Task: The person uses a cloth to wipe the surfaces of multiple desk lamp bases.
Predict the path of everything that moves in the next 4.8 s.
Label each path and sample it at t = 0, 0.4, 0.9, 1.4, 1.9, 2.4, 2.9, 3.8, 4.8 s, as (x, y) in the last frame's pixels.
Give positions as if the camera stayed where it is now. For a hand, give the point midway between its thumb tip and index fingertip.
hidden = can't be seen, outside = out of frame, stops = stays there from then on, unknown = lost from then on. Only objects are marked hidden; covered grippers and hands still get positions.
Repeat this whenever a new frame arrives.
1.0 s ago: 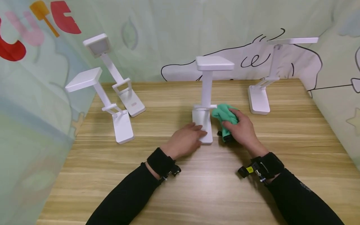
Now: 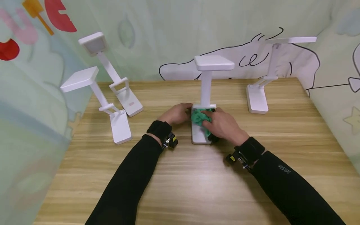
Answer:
green cleaning cloth: (202, 120) (212, 126) (206, 124) (207, 120) (217, 139) (203, 122) (211, 129) (215, 118) (209, 119)
right hand: (206, 116) (215, 122) (209, 120) (210, 118) (217, 138) (206, 121) (212, 127) (216, 113) (213, 118)

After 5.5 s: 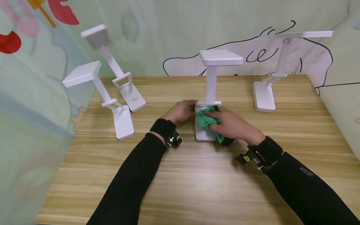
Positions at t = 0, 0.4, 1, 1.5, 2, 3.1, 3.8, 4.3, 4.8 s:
green cleaning cloth: (208, 121) (208, 136) (204, 136) (214, 133) (202, 137) (224, 124) (224, 125) (210, 128) (213, 129)
right hand: (210, 122) (210, 137) (206, 139) (220, 138) (204, 139) (227, 119) (223, 122) (212, 125) (215, 124)

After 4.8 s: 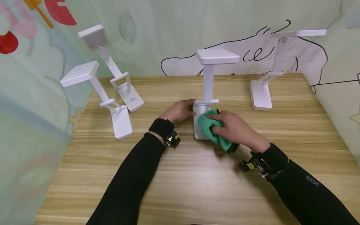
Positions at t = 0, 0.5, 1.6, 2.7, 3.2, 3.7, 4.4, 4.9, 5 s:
green cleaning cloth: (212, 128) (210, 123) (204, 128) (207, 141) (208, 145) (208, 129) (181, 121) (197, 116) (197, 115)
left hand: (199, 107) (200, 107) (200, 107) (200, 107) (197, 105) (205, 115) (189, 114) (201, 114) (199, 113)
right hand: (213, 123) (213, 123) (206, 123) (208, 139) (210, 140) (214, 119) (212, 128) (210, 130) (209, 130)

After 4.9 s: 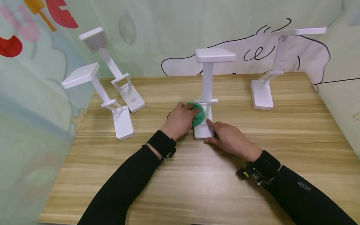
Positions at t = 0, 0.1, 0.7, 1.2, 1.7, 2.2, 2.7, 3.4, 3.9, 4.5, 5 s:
green cleaning cloth: (197, 116) (197, 115) (190, 115) (190, 131) (198, 128) (182, 121) (196, 121) (204, 113) (193, 116) (197, 112) (188, 120)
left hand: (201, 113) (199, 113) (192, 112) (198, 127) (201, 130) (185, 119) (200, 115) (209, 114) (195, 119) (201, 111) (191, 118)

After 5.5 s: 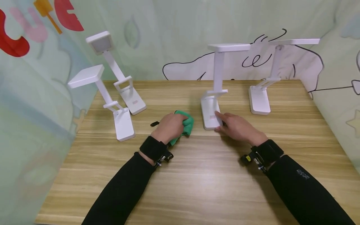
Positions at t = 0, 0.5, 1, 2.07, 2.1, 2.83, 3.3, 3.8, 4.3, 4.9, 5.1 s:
white folding desk lamp: (218, 86) (230, 77) (235, 75) stops
green cleaning cloth: (185, 124) (186, 125) (187, 124) (187, 124) (187, 124) (186, 124) (186, 122) (198, 125) (202, 126) (214, 123) (216, 124)
left hand: (189, 122) (189, 123) (189, 122) (189, 122) (189, 122) (189, 121) (190, 111) (200, 113) (203, 117) (175, 105) (162, 102)
right hand: (220, 120) (230, 112) (233, 109) (232, 108) (232, 108) (234, 108) (233, 106) (214, 110) (202, 119) (216, 116) (219, 117)

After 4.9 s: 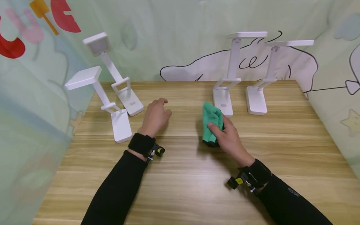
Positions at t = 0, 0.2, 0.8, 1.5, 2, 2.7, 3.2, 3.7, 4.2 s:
white folding desk lamp: (117, 77) (117, 77) (117, 77) (129, 77) (137, 79) (150, 85) (164, 88) (164, 88) (173, 93)
left hand: (172, 106) (160, 103) (152, 107) (159, 109) (165, 114) (176, 121) (183, 126) (174, 118) (180, 124)

